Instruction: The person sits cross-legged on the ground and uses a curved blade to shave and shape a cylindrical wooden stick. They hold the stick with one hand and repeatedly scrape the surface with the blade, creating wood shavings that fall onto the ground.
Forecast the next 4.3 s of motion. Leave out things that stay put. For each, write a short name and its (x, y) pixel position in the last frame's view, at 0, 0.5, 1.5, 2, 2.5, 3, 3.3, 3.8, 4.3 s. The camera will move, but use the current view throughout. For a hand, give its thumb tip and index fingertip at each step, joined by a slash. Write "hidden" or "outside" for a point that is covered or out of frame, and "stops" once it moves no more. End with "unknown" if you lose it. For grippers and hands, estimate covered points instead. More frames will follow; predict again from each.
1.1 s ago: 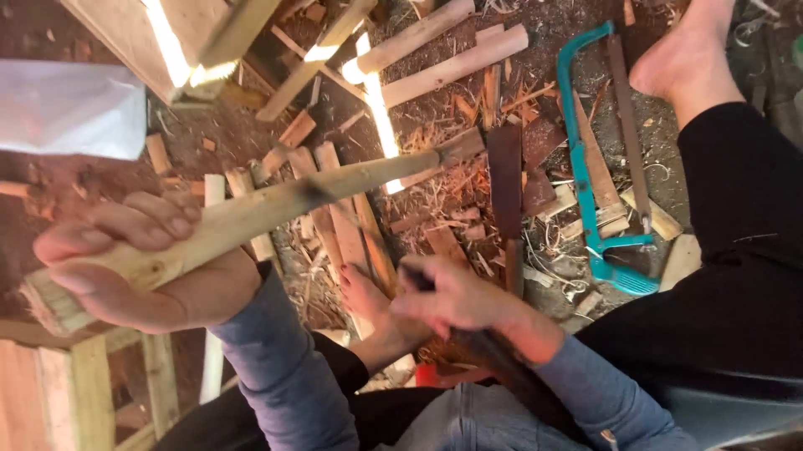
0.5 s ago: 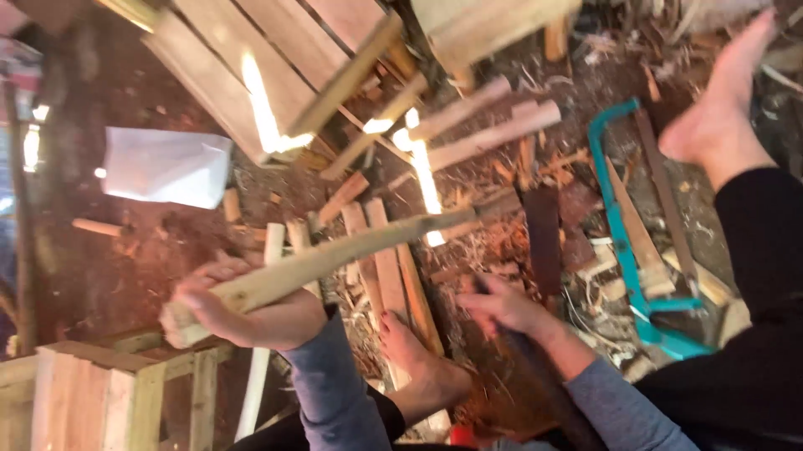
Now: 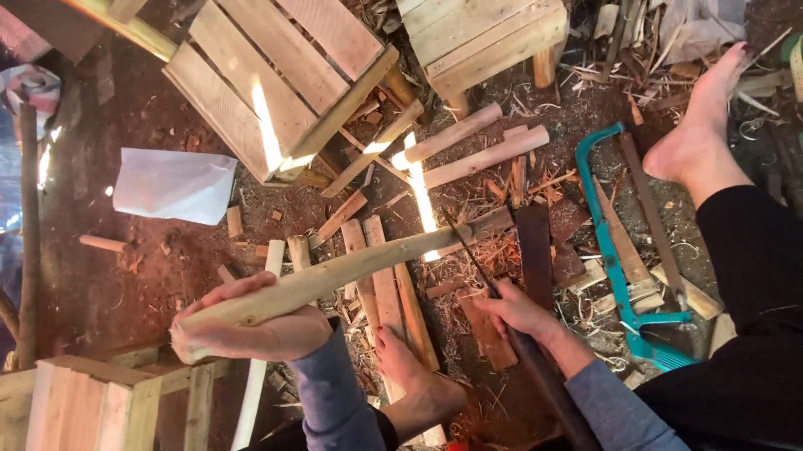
long round wooden stick: (333, 274) (317, 279) (311, 299) (296, 293) (305, 257) (386, 285) (408, 287) (410, 303) (407, 305)
curved billhook blade with long dark handle: (517, 332) (513, 343) (507, 349) (508, 338) (528, 362) (507, 337) (500, 342) (515, 351) (524, 366)
left hand: (192, 339)/(195, 304) (175, 347)/(207, 294) (194, 311)/(176, 302) (231, 269)/(210, 276) (353, 257)/(337, 258) (403, 293)/(390, 281) (421, 299)/(402, 280) (408, 319)/(402, 318) (399, 329)/(395, 329)
right hand: (473, 303)/(486, 303) (459, 310)/(470, 312) (449, 316)/(465, 326) (461, 304)/(473, 315) (476, 314)/(484, 319) (454, 281)/(468, 291) (456, 291)/(466, 282) (475, 331)/(481, 308) (477, 329)/(482, 308)

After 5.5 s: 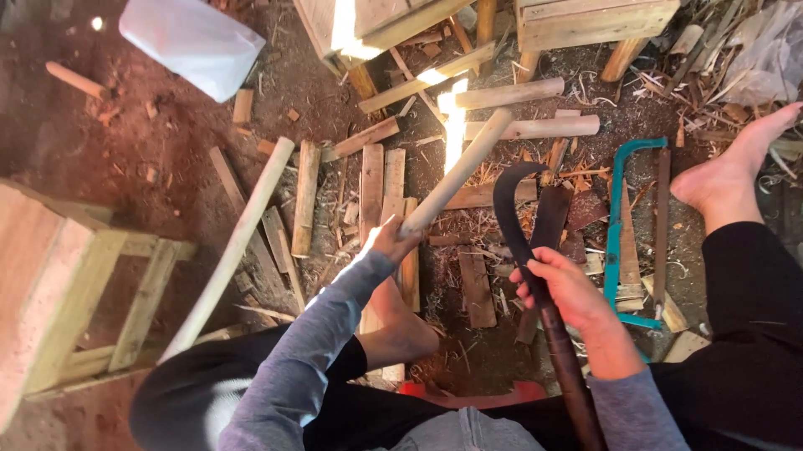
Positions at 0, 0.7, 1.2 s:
long round wooden stick: (417, 223) (445, 263) (396, 228)
curved billhook blade with long dark handle: (547, 307) (584, 324) (560, 317)
left hand: (422, 237)/(408, 226) (471, 273)/(459, 258) (407, 243)/(400, 199)
right hand: (528, 264)/(518, 263) (547, 274)/(541, 275) (523, 279)/(533, 260)

